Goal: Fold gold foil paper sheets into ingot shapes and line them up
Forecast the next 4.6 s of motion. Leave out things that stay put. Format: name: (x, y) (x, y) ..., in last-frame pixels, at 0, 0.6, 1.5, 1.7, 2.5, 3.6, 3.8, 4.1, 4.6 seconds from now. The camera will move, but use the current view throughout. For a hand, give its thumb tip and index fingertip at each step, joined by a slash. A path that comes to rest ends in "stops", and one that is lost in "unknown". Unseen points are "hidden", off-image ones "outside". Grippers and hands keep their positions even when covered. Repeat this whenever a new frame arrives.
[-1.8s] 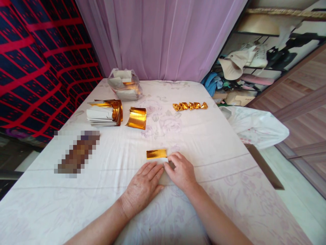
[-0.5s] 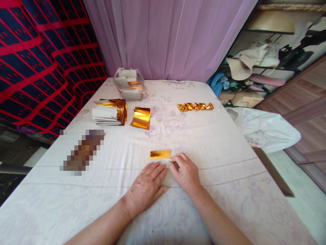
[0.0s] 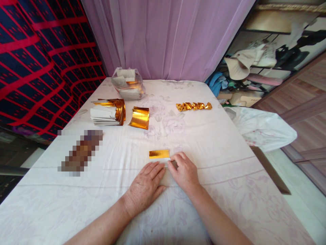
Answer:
left hand: (165, 186)/(166, 170) (166, 186)/(167, 170) (165, 185)/(167, 170) (165, 185)/(167, 170) (164, 185)/(167, 169) (152, 183)/(155, 169) (150, 183)/(153, 170) (148, 183)/(149, 170) (156, 177)/(159, 167)

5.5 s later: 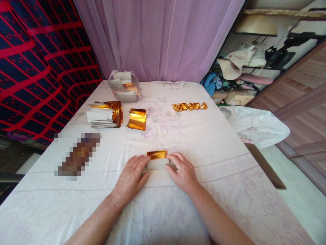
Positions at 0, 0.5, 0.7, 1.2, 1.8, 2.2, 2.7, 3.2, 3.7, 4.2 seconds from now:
left hand: (147, 172)/(151, 158) (147, 172)/(151, 160) (147, 172)/(151, 160) (147, 172)/(151, 165) (152, 175)/(152, 164) (150, 175)/(152, 164) (150, 174)/(152, 163) (150, 174)/(152, 164) (155, 179)/(152, 163) (150, 169)/(151, 163)
right hand: (168, 164)/(165, 157) (168, 165)/(165, 157) (167, 166)/(164, 158) (169, 170)/(166, 165) (167, 174)/(168, 176) (169, 167)/(164, 163) (168, 162)/(165, 155) (168, 162)/(166, 157) (172, 160)/(165, 157) (175, 169)/(165, 154)

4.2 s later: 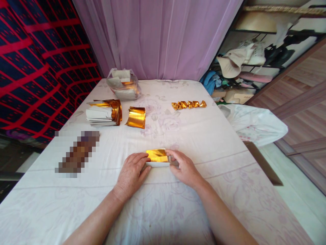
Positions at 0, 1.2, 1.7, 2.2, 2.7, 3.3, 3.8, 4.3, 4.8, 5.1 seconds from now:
gold foil paper sheet: (157, 158) (161, 161) (160, 159) (158, 158) (155, 164) (157, 160) (157, 162) (155, 164) (153, 165) (157, 163)
left hand: (149, 166)/(150, 161) (148, 167)/(151, 159) (147, 166)/(152, 157) (149, 167)/(150, 155) (145, 163)/(145, 154) (144, 165)/(146, 152) (145, 165)/(146, 153) (146, 165)/(149, 154) (144, 164)/(145, 164) (145, 165)/(145, 157)
right hand: (174, 166)/(164, 152) (168, 158)/(168, 148) (167, 161)/(167, 149) (165, 165)/(165, 158) (165, 161)/(166, 161) (170, 154)/(171, 156) (170, 154)/(171, 155) (165, 160)/(165, 149) (163, 166)/(161, 162) (166, 160)/(165, 162)

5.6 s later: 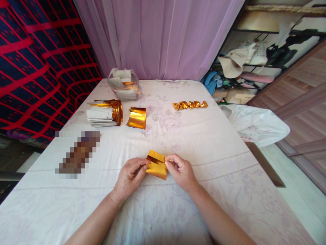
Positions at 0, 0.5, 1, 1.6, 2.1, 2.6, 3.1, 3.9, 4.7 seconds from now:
gold foil paper sheet: (157, 165) (158, 164) (156, 167) (156, 169) (157, 170) (156, 171) (158, 168) (160, 166) (157, 155)
left hand: (146, 167)/(150, 163) (148, 168)/(148, 154) (146, 166)/(148, 156) (147, 165)/(149, 157) (148, 167)/(150, 160) (145, 164)/(147, 159) (146, 166)/(150, 160) (151, 154)/(152, 149) (153, 147)/(159, 139)
right hand: (168, 162)/(165, 162) (167, 164)/(162, 158) (164, 165)/(159, 158) (164, 165)/(159, 161) (166, 163)/(162, 162) (164, 166)/(160, 159) (167, 162)/(163, 160) (167, 164)/(162, 158) (162, 152)/(163, 152)

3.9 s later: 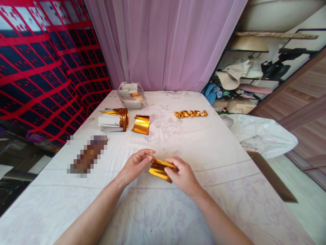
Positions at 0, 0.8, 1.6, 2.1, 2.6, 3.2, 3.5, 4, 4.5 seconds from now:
gold foil paper sheet: (161, 169) (159, 159) (157, 160) (157, 162) (156, 159) (157, 165) stops
left hand: (153, 157)/(155, 153) (155, 151)/(161, 144) (149, 158)/(148, 148) (148, 161)/(149, 157) (147, 162)/(150, 153) (145, 165)/(152, 163) (145, 170)/(152, 165) (150, 176)/(155, 166) (150, 175)/(153, 166)
right hand: (168, 168)/(163, 162) (164, 156)/(164, 156) (167, 157)/(164, 158) (166, 161)/(163, 156) (167, 162)/(161, 161) (170, 168)/(160, 166) (170, 170)/(160, 167) (167, 174)/(158, 165) (167, 175)/(162, 165)

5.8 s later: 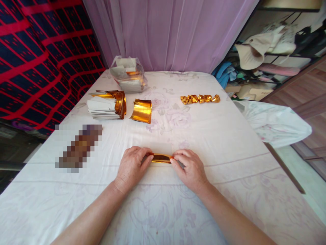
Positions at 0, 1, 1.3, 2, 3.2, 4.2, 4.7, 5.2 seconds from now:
gold foil paper sheet: (161, 157) (160, 160) (159, 158) (163, 164) (163, 168) (158, 168) (159, 170) (157, 179)
left hand: (151, 155)/(152, 155) (146, 159)/(153, 156) (143, 158)/(150, 155) (153, 162)/(145, 136) (153, 161)/(152, 162) (154, 159)/(151, 157) (156, 162)/(153, 155) (157, 169)/(158, 150)
right hand: (172, 158)/(172, 162) (170, 165)/(169, 156) (171, 166)/(168, 155) (177, 158)/(176, 166) (176, 159)/(172, 162) (174, 167)/(161, 162) (168, 167)/(166, 171) (164, 170)/(162, 168)

